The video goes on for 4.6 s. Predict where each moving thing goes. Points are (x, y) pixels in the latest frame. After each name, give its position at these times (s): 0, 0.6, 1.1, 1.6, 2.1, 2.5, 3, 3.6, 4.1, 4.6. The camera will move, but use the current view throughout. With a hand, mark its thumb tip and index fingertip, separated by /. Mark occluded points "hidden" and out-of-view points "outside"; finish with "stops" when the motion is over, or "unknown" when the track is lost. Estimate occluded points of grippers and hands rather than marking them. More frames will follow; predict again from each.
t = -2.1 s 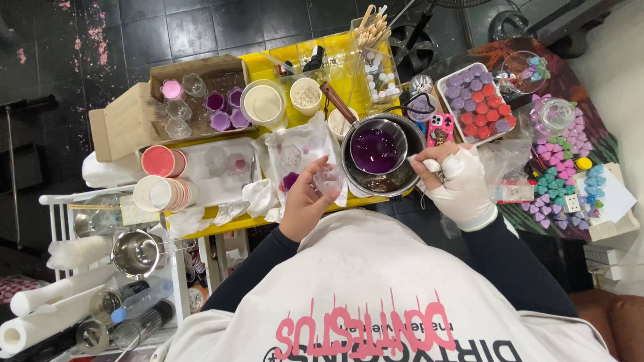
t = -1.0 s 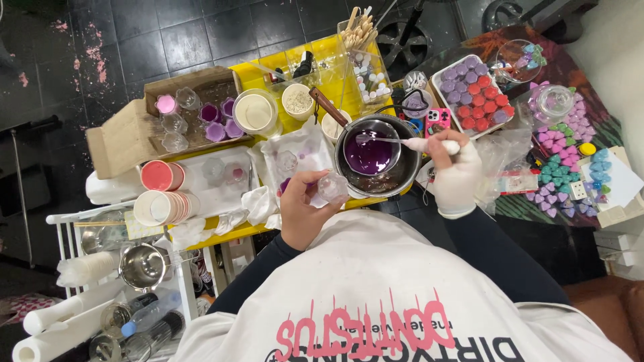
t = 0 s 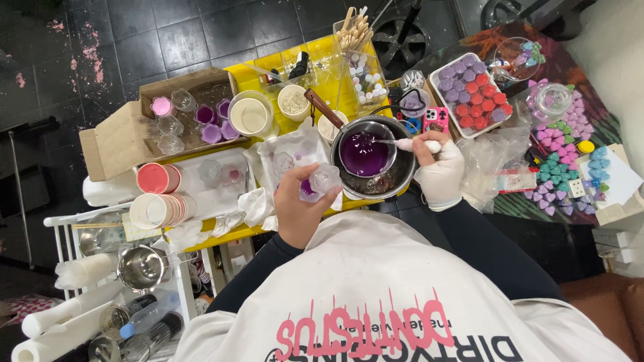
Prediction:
clear flower-shaped mold: (325, 179) (335, 159) (356, 156) (349, 159) (340, 163) (342, 167) (359, 158) (340, 166) (354, 167) (365, 160)
metal spoon with pink-white wrapped handle: (399, 144) (407, 142) (408, 154) (429, 142) (400, 145) (412, 142) (404, 173) (405, 145) (424, 142) (412, 172)
left hand: (337, 189)/(314, 167) (347, 173)/(327, 152) (367, 172)/(347, 149) (359, 173)/(339, 150) (350, 175)/(330, 154) (353, 179)/(330, 163) (369, 172)/(349, 152) (352, 178)/(329, 157) (365, 179)/(341, 162) (375, 175)/(353, 153)
right hand: (419, 143)/(418, 138) (436, 132)/(435, 131) (438, 151)/(439, 147) (457, 145)/(461, 141) (426, 134)/(425, 131) (447, 131)/(448, 133) (419, 180)/(428, 181) (426, 139)/(427, 136) (460, 132)/(459, 133) (426, 182)/(437, 183)

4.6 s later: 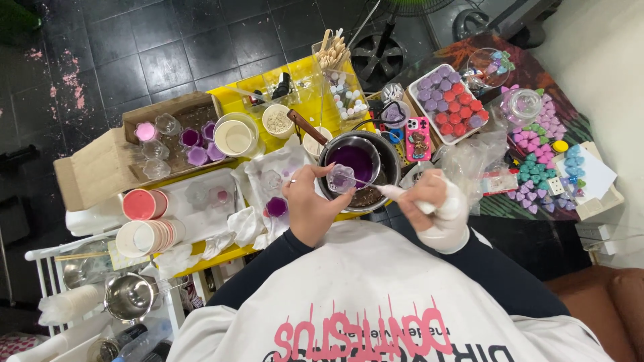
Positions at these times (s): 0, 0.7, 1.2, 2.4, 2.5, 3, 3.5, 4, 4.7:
clear flower-shaped mold: (340, 179) (319, 182) (328, 183) (329, 199) stops
metal spoon with pink-white wrapped handle: (383, 190) (378, 160) (395, 160) (351, 221) (352, 214) (357, 219) (351, 213) (353, 200) (349, 203)
left hand: (351, 193)/(328, 172) (330, 194)/(309, 176) (339, 196)/(315, 177) (336, 212)/(320, 192) stops
right hand: (398, 199)/(407, 200) (399, 152)/(397, 150) (429, 148)/(430, 149) (364, 238)/(356, 235) (367, 233)/(360, 232) (370, 226)/(366, 235) (367, 230)/(360, 227) (359, 209)/(365, 202) (363, 220)/(360, 214)

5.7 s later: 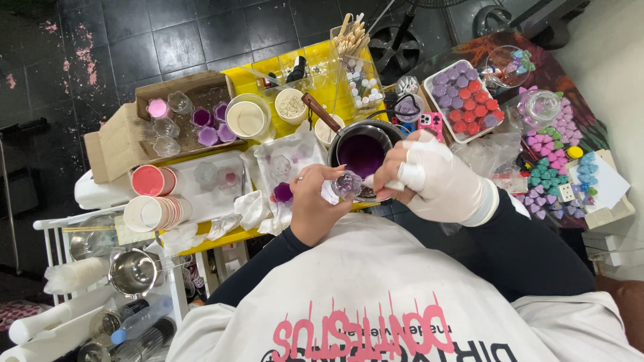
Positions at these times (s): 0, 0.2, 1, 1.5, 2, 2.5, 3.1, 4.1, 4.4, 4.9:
clear flower-shaped mold: (347, 185) (346, 185) (348, 183) (340, 188) (342, 195) stops
metal spoon with pink-white wrapped handle: (369, 181) (372, 175) (374, 189) (374, 198) (376, 188) (377, 190) (377, 189) (400, 166) (390, 184) (390, 181)
left hand: (350, 198)/(338, 177) (349, 198)/(338, 177) (354, 196)/(337, 173) (346, 203)/(331, 177) (347, 208)/(332, 183) (348, 207)/(330, 185) (348, 205)/(330, 184) (342, 213)/(330, 180) stops
right hand: (380, 196)/(381, 188) (383, 189)/(383, 182) (376, 212)/(382, 201) (384, 221)/(382, 210) (389, 209)/(393, 201) (385, 209)/(392, 202) (389, 206)/(393, 201) (443, 158)/(445, 153) (410, 196)/(423, 187) (410, 198)/(419, 188)

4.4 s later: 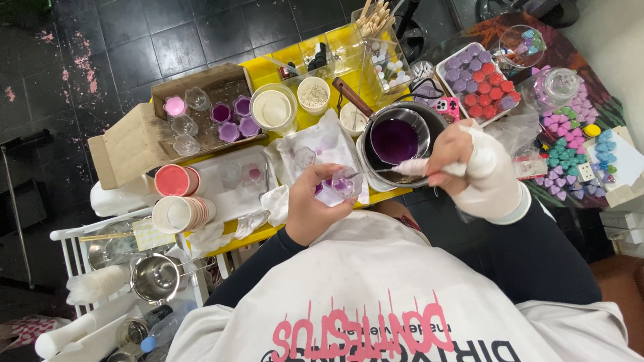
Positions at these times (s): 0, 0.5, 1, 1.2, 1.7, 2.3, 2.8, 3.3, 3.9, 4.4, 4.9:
clear flower-shaped mold: (346, 183) (346, 183) (341, 186) (342, 186) (342, 182) (349, 164) (352, 159) (348, 159) (353, 159) (348, 154) (345, 153)
metal spoon with pink-white wrapped handle: (399, 169) (400, 166) (400, 155) (400, 154) (405, 141) (416, 129) (412, 140) (406, 152) (408, 162) (427, 129) (415, 141)
left hand: (353, 197)/(339, 170) (353, 198)/(337, 170) (351, 200)/(330, 179) (351, 201)/(332, 179) (350, 198)/(329, 176) (358, 179)/(338, 156) (358, 173)/(343, 151) (354, 173)/(339, 152) (358, 172)/(342, 151) (363, 166)/(339, 146) (361, 163)/(334, 148)
right hand: (421, 180)/(433, 170) (421, 182)/(430, 171) (436, 148)/(436, 146) (442, 148)/(443, 144) (444, 132)/(445, 126) (462, 103)/(452, 110) (440, 148)/(449, 140) (427, 161)/(441, 155) (422, 172)/(434, 169) (478, 122)/(471, 120) (457, 136)/(453, 135)

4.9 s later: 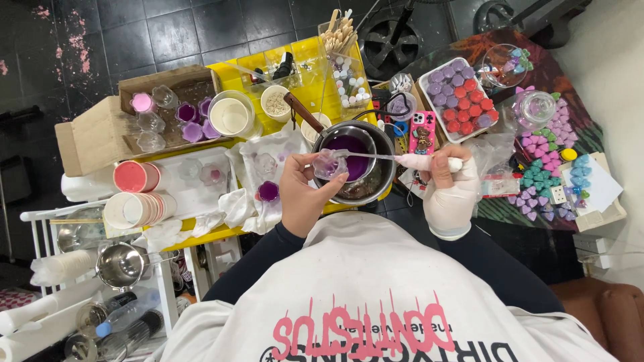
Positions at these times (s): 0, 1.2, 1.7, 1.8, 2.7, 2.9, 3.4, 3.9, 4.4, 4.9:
clear flower-shaped mold: (328, 165) (327, 172) (328, 179) (327, 179) (331, 180) stops
metal spoon with pink-white wrapped handle: (399, 159) (373, 192) (366, 190) (364, 199) (376, 205) (375, 196) (379, 189) (375, 199) (373, 196) (373, 189)
left hand: (344, 177)/(318, 159) (333, 186)/(318, 166) (331, 190)/(319, 175) (330, 189)/(318, 175) (334, 186)/(320, 178) (337, 187)/(324, 177) (344, 195)/(326, 169) stops
right hand: (441, 157)/(438, 156) (381, 212)/(390, 204) (373, 212)/(381, 205) (375, 217)/(377, 212) (385, 222)/(392, 216) (381, 216)/(390, 213) (394, 198)/(407, 194) (382, 224)/(392, 221) (381, 222)/(390, 214) (379, 212)/(390, 207)

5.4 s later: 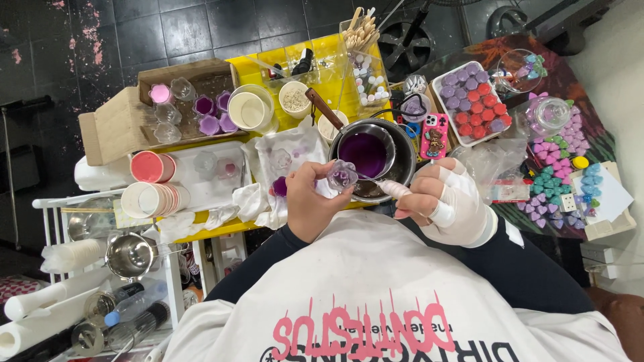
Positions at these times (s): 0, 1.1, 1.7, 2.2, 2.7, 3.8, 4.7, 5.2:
metal spoon with pink-white wrapped handle: (385, 186) (392, 177) (394, 181) (392, 191) (386, 196) (383, 202) (383, 189) (384, 189)
left hand: (350, 191)/(332, 168) (351, 201)/(345, 173) (349, 200)/(343, 175) (350, 198)/(338, 177) stops
right hand: (394, 205)/(401, 203) (411, 194)/(410, 184) (409, 199)/(408, 184) (398, 208)/(397, 196) (391, 219)/(397, 211) (384, 225)/(393, 217) (387, 212)/(390, 199) (389, 207)/(387, 192)

